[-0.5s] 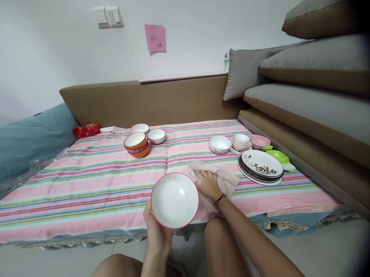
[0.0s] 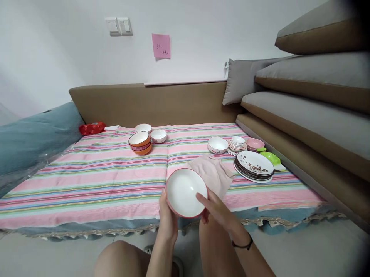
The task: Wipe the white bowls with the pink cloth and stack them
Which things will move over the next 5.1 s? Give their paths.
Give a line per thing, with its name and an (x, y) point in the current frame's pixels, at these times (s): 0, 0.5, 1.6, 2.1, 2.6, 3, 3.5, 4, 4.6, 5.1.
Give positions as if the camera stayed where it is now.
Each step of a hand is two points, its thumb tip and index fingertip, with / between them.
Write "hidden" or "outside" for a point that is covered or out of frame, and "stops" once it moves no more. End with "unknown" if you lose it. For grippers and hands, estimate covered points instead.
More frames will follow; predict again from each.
pink cloth: (213, 174) (213, 174) (213, 174) (213, 174) (213, 174) (213, 174) (213, 174) (203, 175) (208, 212) (205, 249)
white bowl with red rim: (186, 193) (218, 150) hidden (218, 142) (217, 143) (216, 144) (216, 140) stops
left hand: (166, 187)/(174, 180) (174, 173)/(169, 168) (169, 177)/(168, 170) (169, 176)/(168, 170) (169, 177)/(167, 171) (168, 176)/(167, 171) (169, 176)/(167, 170) (178, 186)/(178, 180) (187, 198)/(179, 186) (171, 221)/(168, 206)
right hand: (198, 189)/(192, 188) (224, 159)/(223, 154) unknown

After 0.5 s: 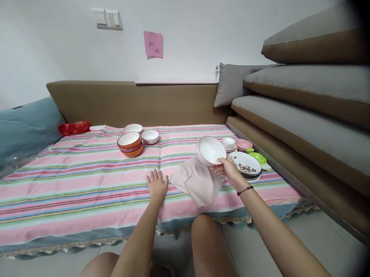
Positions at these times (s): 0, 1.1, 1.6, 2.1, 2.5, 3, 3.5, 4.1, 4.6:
pink cloth: (198, 182) (198, 182) (198, 182) (198, 182) (198, 182) (198, 182) (197, 178) (200, 208) (197, 236)
white bowl with red rim: (211, 152) hidden (210, 143) (209, 145) (208, 145) (209, 142) stops
left hand: (167, 175)/(161, 170) (162, 179)/(160, 173) (161, 179)/(160, 173) (161, 180)/(160, 173) (161, 179)/(160, 173) (162, 179)/(160, 173) (171, 189)/(171, 183) (180, 201)/(172, 189) (165, 226)/(161, 211)

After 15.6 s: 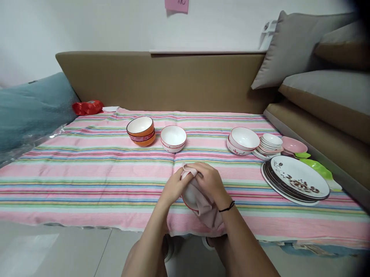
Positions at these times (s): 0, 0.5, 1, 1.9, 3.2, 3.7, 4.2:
pink cloth: (205, 205) (205, 202) (204, 202) (206, 203) (195, 189) stops
white bowl with red rim: (192, 189) (187, 175) (189, 186) (192, 188) (185, 169) (183, 163) (184, 164)
left hand: (194, 172)/(194, 169) (184, 164)/(183, 170) (188, 166)/(188, 178) (191, 167)/(193, 178) (177, 160)/(173, 160) (186, 172)/(175, 160) (175, 173)/(175, 165)
right hand: (196, 170)/(187, 165) (201, 171)/(201, 175) (197, 169)/(200, 174) (197, 168)/(199, 172) (176, 195)/(180, 180) (185, 176)/(182, 168) (202, 168)/(201, 166)

